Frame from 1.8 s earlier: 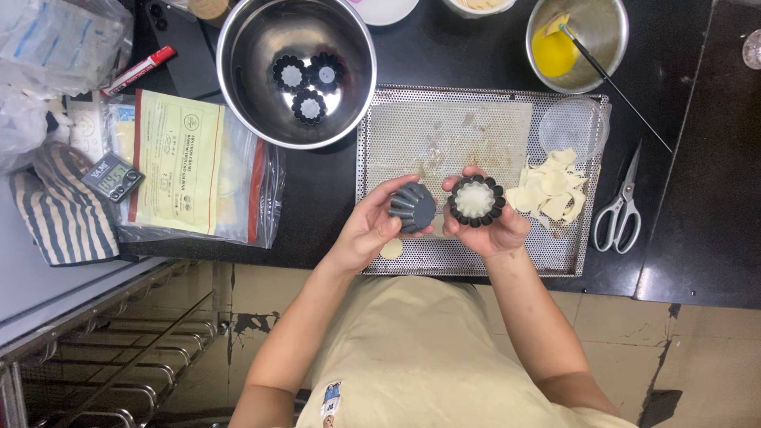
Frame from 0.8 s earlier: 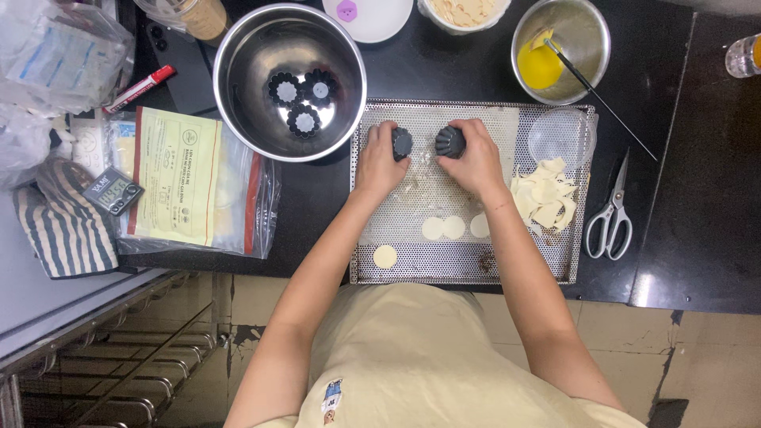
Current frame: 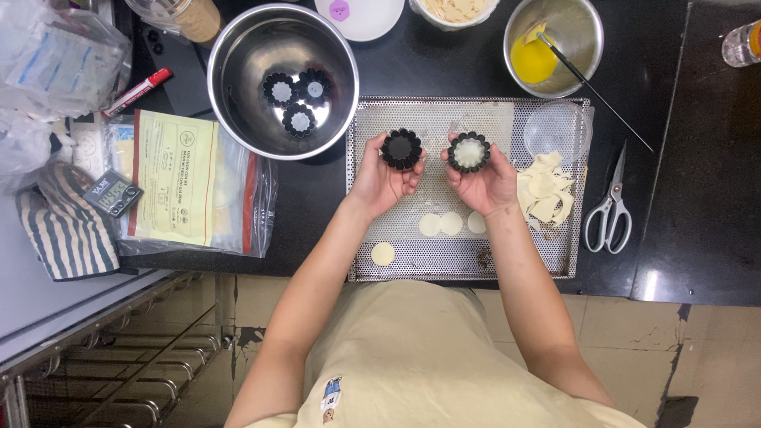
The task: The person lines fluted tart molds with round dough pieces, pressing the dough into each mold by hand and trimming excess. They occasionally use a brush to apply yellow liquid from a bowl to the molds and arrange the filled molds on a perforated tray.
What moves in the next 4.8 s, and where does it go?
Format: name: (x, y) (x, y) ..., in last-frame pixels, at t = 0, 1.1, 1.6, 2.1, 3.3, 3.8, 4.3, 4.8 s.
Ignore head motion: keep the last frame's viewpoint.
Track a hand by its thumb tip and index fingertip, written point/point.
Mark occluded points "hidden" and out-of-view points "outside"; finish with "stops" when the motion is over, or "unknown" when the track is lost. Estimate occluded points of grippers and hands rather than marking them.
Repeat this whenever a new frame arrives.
black fluted tart mold: (401, 149) (391, 150) (401, 133) (397, 131) stops
black fluted tart mold: (468, 152) (460, 133) stops
black fluted tart mold: (279, 89) (279, 89) (279, 89) (279, 89) hidden hidden (257, 128) (341, 228)
black fluted tart mold: (300, 120) (300, 120) (300, 120) (300, 120) (300, 120) (300, 120) (300, 120) (291, 105)
left hand: (383, 131)/(424, 153) (406, 164)/(392, 136) (402, 151)/(396, 117) (407, 148)/(395, 105) (283, 95)/(288, 84) (290, 93)/(302, 58) (232, 140)/(260, 102) (329, 227)/(344, 216)
right hand: (496, 139)/(448, 132) (447, 150)/(467, 107) (445, 146)/(463, 107) (443, 146)/(463, 108) (444, 146)/(463, 109) (443, 147)/(463, 110) (306, 128)/(283, 101) (300, 130)/(276, 97)

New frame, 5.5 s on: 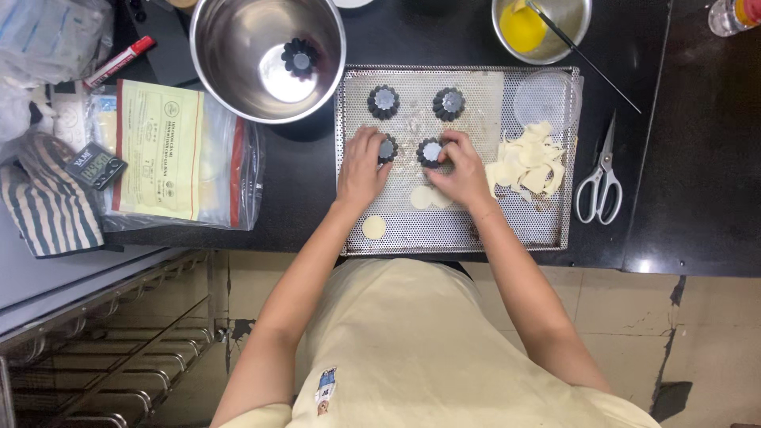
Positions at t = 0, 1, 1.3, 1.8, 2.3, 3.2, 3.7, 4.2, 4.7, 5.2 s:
round dough piece: (421, 197) (408, 194) (387, 192) (388, 193) (383, 186) (386, 186) (386, 147) (383, 148) (387, 150) (388, 163)
long black-handled pastry brush: (580, 56) (606, 67) (591, 110) (475, 202) (486, 182) (590, 117) (578, 59) stops
left hand: (391, 162)/(385, 135) (398, 188)/(394, 187) (375, 186)/(370, 184) (376, 187)/(373, 187) (365, 203)/(371, 194) (371, 193)/(371, 187) (383, 140)/(380, 140) (377, 147)/(365, 142) (392, 154)/(373, 142) (398, 155)/(392, 146)
right hand: (424, 163)/(444, 156) (639, 53)/(633, 49) (639, 117)/(627, 125) (501, 203)/(494, 202) (521, 178)/(512, 179) (637, 122)/(625, 127) (577, 91)/(567, 95) (423, 175)/(434, 137) (383, 170)/(395, 136) (382, 182)/(393, 140)

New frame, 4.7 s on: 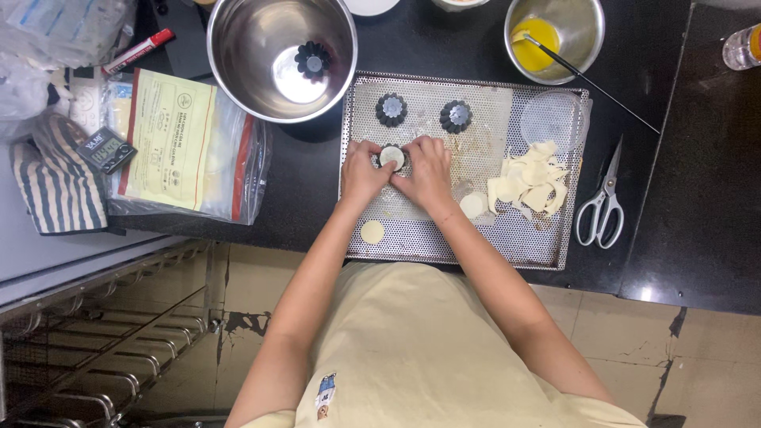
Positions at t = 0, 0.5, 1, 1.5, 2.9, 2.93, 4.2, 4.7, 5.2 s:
round dough piece: (391, 157) (392, 168) (403, 162) (404, 161) (405, 168) stops
left hand: (397, 161)/(379, 147) (403, 162)/(399, 153) (402, 162)/(407, 153) (401, 164)/(404, 153) (398, 169)/(404, 158) (398, 168)/(404, 158) (381, 158)/(391, 155) (374, 154)/(389, 154) (395, 170)/(397, 157)
right hand: (387, 176)/(402, 144) (385, 188)/(399, 147) (406, 160)/(405, 142) (408, 166)/(407, 144) (411, 168)/(408, 149) (411, 168)/(408, 149) (424, 180)/(436, 149) (416, 191)/(426, 150) (425, 189)/(442, 148)

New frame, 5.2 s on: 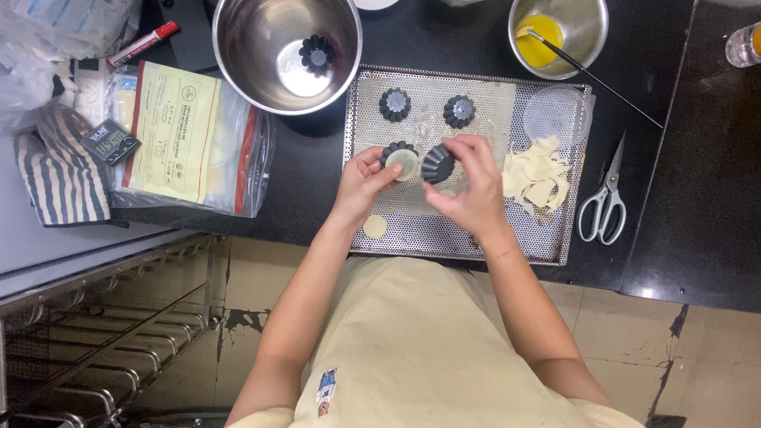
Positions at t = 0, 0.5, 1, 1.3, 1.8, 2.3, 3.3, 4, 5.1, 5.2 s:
black fluted tart mold: (398, 159) (401, 162) (402, 163) (405, 164) (423, 201) (425, 234) (385, 148) stops
black fluted tart mold: (438, 164) (412, 166) (415, 165) (415, 166) (423, 195) (425, 228) (385, 147) stops
round dough piece: (443, 203) (443, 203) (443, 203) (443, 203) (443, 203) (443, 203) (443, 203) (435, 198) (413, 176) (413, 175)
long black-handled pastry brush: (592, 77) (592, 77) (592, 77) (592, 77) (592, 77) (592, 77) (592, 77) (592, 77) (634, 121) (588, 158)
left hand: (397, 166)/(400, 153) (388, 174)/(403, 156) (394, 177)/(406, 158) (404, 183)/(410, 160) (420, 219)/(420, 199) (423, 253)/(415, 229) (388, 146)/(380, 124) (434, 205)/(432, 195) (406, 170)/(402, 169) (407, 170)/(403, 168)
right hand: (428, 184)/(445, 142) (407, 188)/(424, 147) (407, 187)/(425, 147) (408, 190)/(421, 149) (424, 220)/(430, 200) (425, 249)/(433, 234) (469, 192)/(473, 177) (435, 205)/(440, 193) (677, 129)/(665, 126) (606, 159)/(595, 161)

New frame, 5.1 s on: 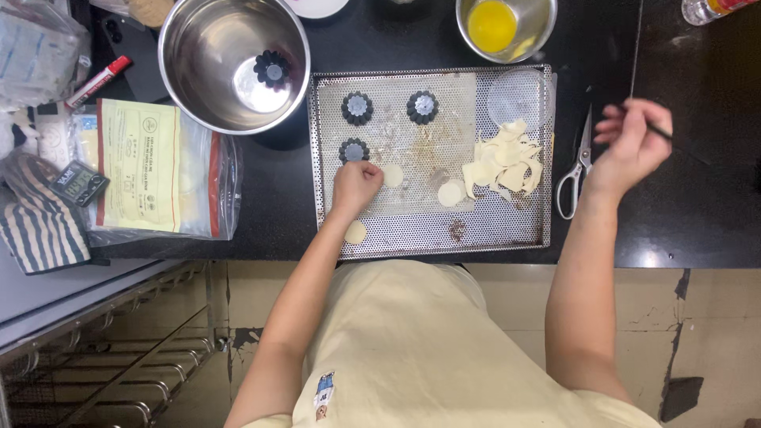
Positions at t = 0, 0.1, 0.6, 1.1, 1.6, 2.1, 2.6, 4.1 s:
round dough piece: (391, 176) (391, 176) (390, 175) (390, 171) (390, 168) (372, 168) (341, 205) (346, 182)
long black-handled pastry brush: (594, 95) (556, 137) (481, 185) (476, 170) (476, 156) (547, 52) stops
left hand: (384, 171)/(381, 170) (385, 170)/(381, 169) (385, 170)/(381, 170) (378, 185)/(384, 179) (377, 185)/(378, 183) (373, 179)/(372, 177) (334, 209)/(335, 208) (341, 180)/(343, 182)
right hand: (642, 97)/(630, 95) (577, 135)/(567, 138) (499, 184)/(492, 183) (491, 166)/(483, 166) (493, 148)/(485, 149) (556, 72)/(547, 73) (400, 108)/(399, 104) (404, 126)/(417, 81)

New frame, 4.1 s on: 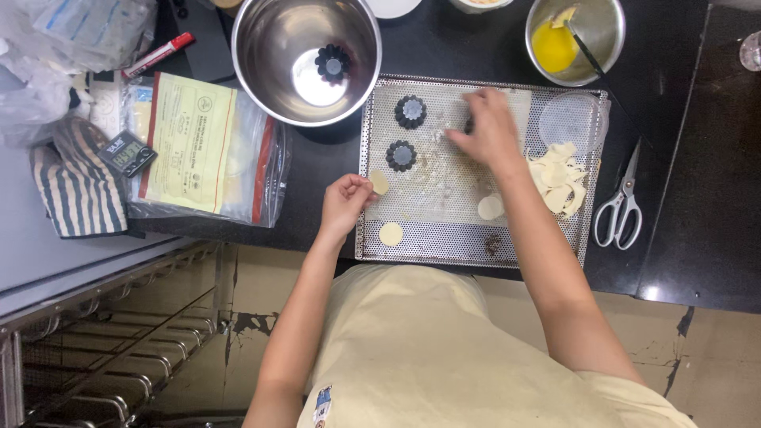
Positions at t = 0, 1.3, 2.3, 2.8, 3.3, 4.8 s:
black fluted tart mold: (410, 112) (447, 160) (453, 157) (444, 167) (451, 170) hidden
black fluted tart mold: (401, 157) (401, 157) (404, 156) (422, 159) (431, 164) (426, 170)
black fluted tart mold: (401, 156) (401, 156) (404, 154) (422, 158) (430, 163) (426, 169)
round dough piece: (378, 182) (400, 154) (405, 154) (420, 162) (425, 167) (422, 176)
left hand: (373, 179)/(375, 181) (391, 152)/(385, 153) (405, 158)/(389, 145) (420, 162)/(420, 148) (426, 168)/(426, 153) (422, 174)/(422, 160)
right hand: (444, 133)/(464, 90) (440, 156)/(438, 139) (399, 173)/(405, 119) (421, 182)/(431, 124) (424, 187)/(438, 129) (432, 177)/(439, 123)

